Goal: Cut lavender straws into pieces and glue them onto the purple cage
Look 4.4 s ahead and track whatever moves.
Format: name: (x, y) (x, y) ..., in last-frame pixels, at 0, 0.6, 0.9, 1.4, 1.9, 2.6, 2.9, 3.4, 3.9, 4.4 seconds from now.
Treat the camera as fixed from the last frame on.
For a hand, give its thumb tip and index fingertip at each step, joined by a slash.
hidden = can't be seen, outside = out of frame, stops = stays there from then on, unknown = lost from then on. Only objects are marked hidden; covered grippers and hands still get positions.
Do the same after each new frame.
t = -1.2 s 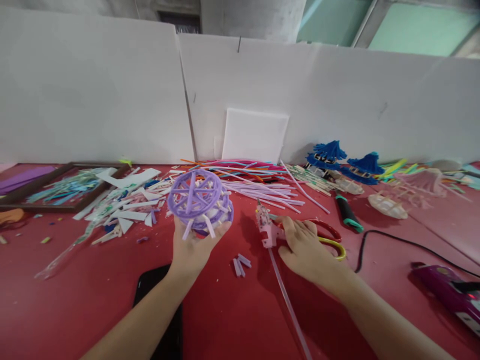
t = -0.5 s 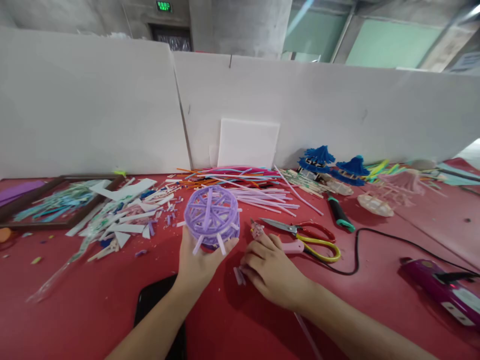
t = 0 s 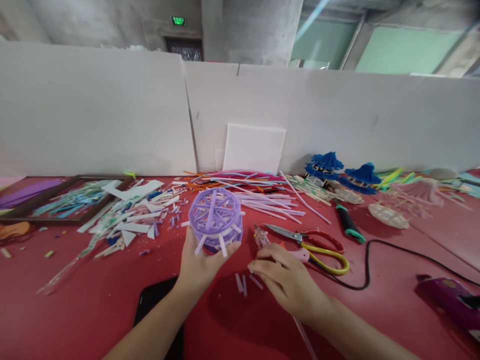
purple straw cage: (215, 219) (236, 228) (239, 228) (240, 231) (240, 231) (242, 231) (242, 233) (244, 234) (243, 236) (216, 217)
short lavender straw piece: (251, 271) (278, 248) (271, 246) (266, 251) (263, 253) (262, 253) (262, 254) (263, 256) (269, 243) (226, 212)
left hand: (234, 240)/(214, 221) (248, 258)/(228, 224) (251, 256)/(228, 222) (250, 258)/(230, 230) (248, 258)/(230, 229) (247, 260)/(228, 230) (246, 261)/(229, 229) (247, 263)/(230, 229) (252, 267)/(246, 236) (237, 236)/(230, 225)
right hand: (262, 267)/(249, 268) (277, 251)/(273, 253) (272, 251)/(269, 254) (267, 252)/(272, 254) (263, 251)/(269, 258) (262, 251)/(268, 260) (263, 252)/(268, 260) (263, 253)/(271, 261) (267, 249)/(265, 251) (286, 252)/(270, 226)

